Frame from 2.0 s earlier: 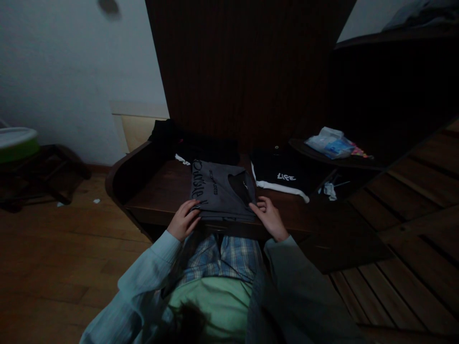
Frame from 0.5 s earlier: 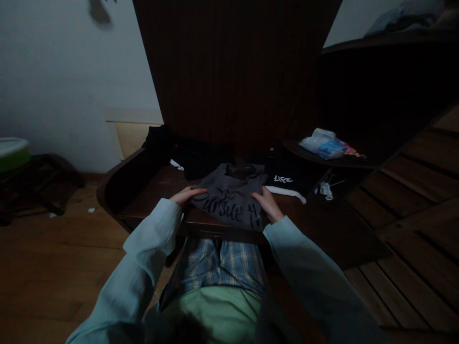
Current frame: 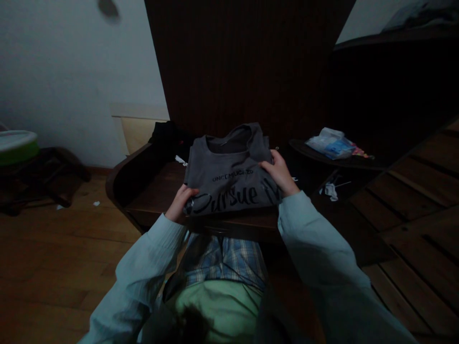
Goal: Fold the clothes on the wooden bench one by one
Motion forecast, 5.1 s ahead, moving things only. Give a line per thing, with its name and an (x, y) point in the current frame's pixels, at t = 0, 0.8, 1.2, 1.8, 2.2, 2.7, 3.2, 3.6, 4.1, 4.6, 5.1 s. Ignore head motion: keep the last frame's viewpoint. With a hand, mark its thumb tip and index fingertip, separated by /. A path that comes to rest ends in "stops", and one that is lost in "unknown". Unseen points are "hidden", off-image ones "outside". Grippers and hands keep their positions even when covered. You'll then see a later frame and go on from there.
gray T-shirt with black lettering: (231, 176) (224, 176) (224, 176) (226, 177) (227, 175) (226, 176) (223, 178) (218, 185) (218, 186) stops
left hand: (198, 188)/(200, 181) (192, 191)/(196, 187) (195, 188)/(199, 184) (197, 196)/(205, 189) (202, 191)/(206, 186) (197, 196)/(202, 196) (206, 191)/(205, 195) (193, 193)/(190, 202) (193, 193)/(192, 200) (189, 193)/(189, 199) (188, 199)/(186, 189)
right hand: (258, 163)/(258, 153) (192, 187)/(203, 183) (202, 179)/(204, 182) (201, 178)/(205, 178) (204, 171)/(206, 172) (208, 177)/(207, 174) (247, 182)/(246, 177) (242, 193)/(246, 197) (247, 192)/(248, 199) (248, 192)/(255, 200) (250, 198)/(253, 192)

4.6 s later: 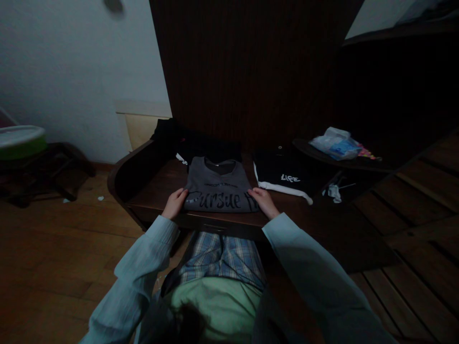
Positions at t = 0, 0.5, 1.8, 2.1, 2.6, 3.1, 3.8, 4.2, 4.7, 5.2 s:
left hand: (189, 190)/(189, 196) (187, 196)/(186, 186) (194, 165)/(190, 162) (191, 171)/(191, 161) (190, 171)/(191, 165) (194, 171)/(191, 160) (191, 169)/(184, 164) (194, 177)/(188, 167) (187, 178)/(183, 172) (185, 178)/(180, 173)
right hand: (248, 191)/(255, 199) (250, 197)/(253, 191) (240, 168)/(242, 166) (240, 172)/(241, 162) (241, 172)/(239, 169) (240, 171)/(239, 165) (241, 175)/(245, 175) (244, 182)/(245, 178) (248, 183)/(249, 179) (249, 183)/(250, 180)

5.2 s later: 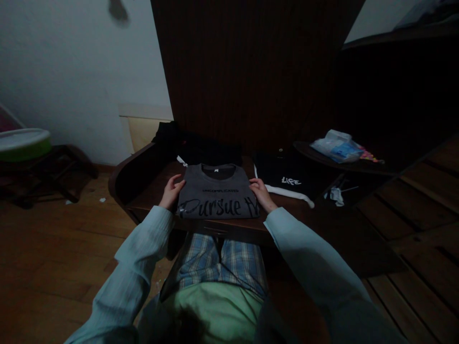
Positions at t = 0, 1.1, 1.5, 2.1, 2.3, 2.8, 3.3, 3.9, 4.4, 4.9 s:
left hand: (186, 181)/(181, 175) (188, 173)/(187, 179) (189, 174)/(188, 181) (190, 177)/(188, 185) (190, 177)/(188, 185) (186, 176)/(184, 184) (182, 174)/(182, 183) (185, 183)/(187, 191) (181, 181)/(182, 188) (184, 189)/(187, 195)
right hand: (249, 186)/(250, 183) (249, 177)/(250, 173) (248, 178)/(249, 177) (245, 175)/(248, 186) (244, 177)/(246, 185) (250, 176)/(251, 187) (253, 176)/(251, 186) (249, 181)/(248, 190) (251, 179)/(253, 189) (250, 188)/(248, 195)

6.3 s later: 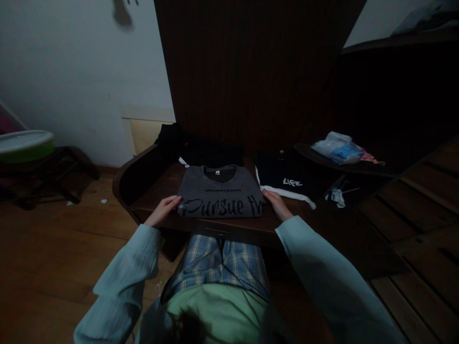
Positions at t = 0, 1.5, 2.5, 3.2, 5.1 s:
left hand: (183, 199)/(183, 204) (186, 210)/(185, 209) (183, 216)/(182, 212) (181, 207)/(180, 206) (187, 197)/(185, 194)
right hand: (262, 191)/(260, 200) (259, 207)/(256, 206) (261, 216)/(259, 206) (264, 203)/(262, 205) (256, 187)/(250, 192)

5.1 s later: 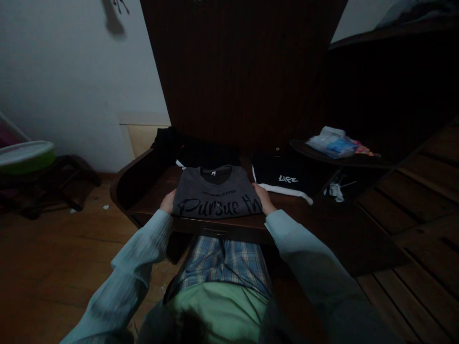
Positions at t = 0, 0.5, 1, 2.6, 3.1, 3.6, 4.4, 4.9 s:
gray T-shirt with black lettering: (217, 192) (215, 192) (214, 192) (277, 164) (275, 168) (281, 170) stops
right hand: (253, 185)/(247, 190) (252, 183)/(247, 190) (250, 182)/(248, 185) (291, 165)/(291, 156) (289, 165)/(296, 163) (280, 172)/(275, 162) (235, 182)/(230, 177) (236, 183)/(233, 178)

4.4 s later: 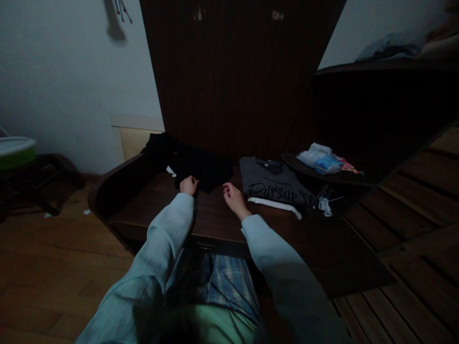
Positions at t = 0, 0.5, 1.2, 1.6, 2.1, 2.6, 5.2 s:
black garment: (192, 165) (192, 165) (191, 166) (190, 168) (190, 170) (190, 181) (209, 193)
left hand: (198, 182)/(197, 183) (207, 190)/(204, 183) (185, 176)/(185, 175) (191, 176)/(194, 184) (183, 178)/(179, 174) (179, 177)/(181, 174) (191, 179)/(193, 183)
right hand: (227, 193)/(222, 187) (228, 193)/(225, 189) (226, 193)/(224, 187) (216, 185)/(215, 177) (218, 174)/(212, 173) (219, 181)/(215, 182) (242, 207)/(245, 187)

